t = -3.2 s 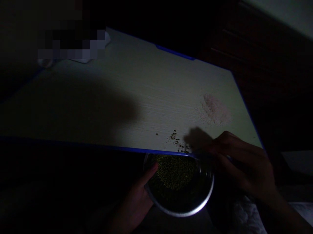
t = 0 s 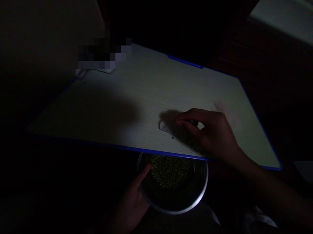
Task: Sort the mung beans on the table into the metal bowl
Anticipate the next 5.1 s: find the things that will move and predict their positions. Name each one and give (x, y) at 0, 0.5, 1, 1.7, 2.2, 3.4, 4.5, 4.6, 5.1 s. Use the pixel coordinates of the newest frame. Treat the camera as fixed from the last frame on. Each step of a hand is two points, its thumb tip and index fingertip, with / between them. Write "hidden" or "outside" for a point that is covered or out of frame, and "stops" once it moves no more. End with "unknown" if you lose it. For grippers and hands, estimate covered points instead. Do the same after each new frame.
metal bowl of mung beans: (173, 179) (167, 178) (167, 178) (168, 178) (170, 178) (178, 178) (182, 182) stops
clear plastic ruler: (175, 130) (161, 133) (152, 141) (163, 138) (194, 138) (220, 126) (213, 135) (218, 136) (216, 150)
small scatter of mung beans: hidden (173, 140) (165, 147) (169, 143) (187, 135) (193, 132) stops
left hand: (150, 168)/(151, 164) (146, 166)/(147, 162) (145, 168)/(148, 163) (145, 166)/(147, 162) (147, 165)/(147, 158) (157, 164)/(159, 159) (160, 164)/(162, 163) (164, 161)/(162, 163) (162, 162)/(165, 158)
right hand: (181, 122)/(174, 122) (160, 122)/(156, 124) (153, 129)/(148, 131) (165, 127)/(160, 127) (195, 128)/(191, 127) (222, 122)/(216, 122) (223, 131)/(214, 131) (230, 133)/(222, 132) (233, 148)/(226, 151)

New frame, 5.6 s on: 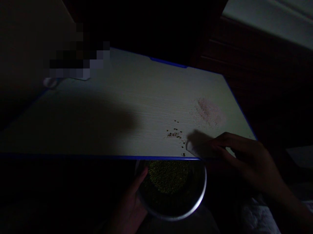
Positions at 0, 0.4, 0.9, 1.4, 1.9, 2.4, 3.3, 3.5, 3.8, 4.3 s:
clear plastic ruler: (202, 150) (198, 146) (196, 152) (196, 140) (195, 142) (193, 150) (199, 141) (196, 143) (195, 146) (207, 144)
right hand: (215, 147)/(209, 150) (209, 144)/(202, 147) (205, 145)/(194, 148) (207, 141)/(196, 143) (204, 143)/(193, 144) (205, 147)/(195, 149) (211, 141)/(203, 141) (208, 144)/(198, 143) (206, 147)/(195, 147) (228, 143)/(219, 144)

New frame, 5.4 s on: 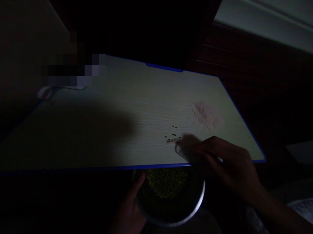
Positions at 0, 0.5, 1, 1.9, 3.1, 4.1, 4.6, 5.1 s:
clear plastic ruler: (190, 153) (199, 131) (193, 121) (171, 134) (185, 143) (190, 157) (197, 138) (193, 147)
small scatter of mung beans: (172, 139) (172, 139) (172, 139) (171, 144) (174, 154) stops
left hand: (147, 176)/(146, 173) (146, 189)/(139, 175) (142, 180)/(143, 171) (144, 176)/(150, 172) (150, 173)/(150, 170) (149, 172)/(153, 164) (149, 172)/(153, 167) (151, 173)/(151, 171)
right hand: (203, 153)/(194, 152) (209, 131)/(202, 127) (201, 118)/(191, 116) (177, 131)/(165, 134) (197, 145)/(185, 146) (205, 160)/(191, 158) (209, 141)/(197, 138) (208, 148)/(195, 148)

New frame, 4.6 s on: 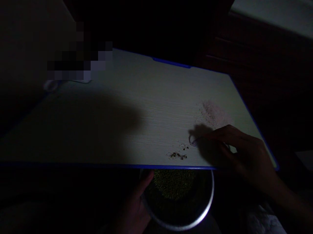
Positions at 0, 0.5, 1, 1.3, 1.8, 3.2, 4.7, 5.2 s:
clear plastic ruler: (204, 140) (200, 149) (198, 160) (198, 151) (196, 155) (195, 147) (198, 160) (195, 156)
left hand: (151, 170)/(156, 166) (154, 172)/(154, 170) (151, 171)/(151, 174) (151, 169)/(155, 170) (157, 188)/(151, 172) (153, 170)/(156, 168) (152, 173)/(155, 169) (150, 172)/(152, 170)
right hand: (217, 143)/(205, 139) (216, 152)/(202, 151) (216, 162)/(201, 161) (217, 155)/(203, 154) (213, 161)/(198, 158) (213, 153)/(200, 151) (216, 167)/(201, 163) (211, 164)/(198, 160)

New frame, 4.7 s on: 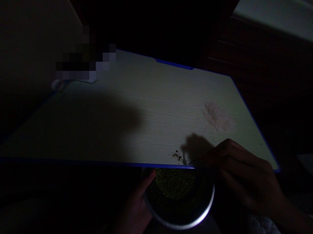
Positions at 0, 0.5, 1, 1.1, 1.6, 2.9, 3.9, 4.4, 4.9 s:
clear plastic ruler: (200, 161) (197, 156) (196, 148) (195, 148) (198, 157) (194, 152) (197, 159) (196, 167) (201, 156)
right hand: (217, 167)/(203, 164) (213, 165)/(200, 161) (212, 154)/(199, 151) (210, 154)/(197, 151) (216, 163)/(201, 155) (212, 158)/(197, 154) (214, 160)/(197, 158) (219, 173)/(203, 168) (216, 166)/(206, 159)

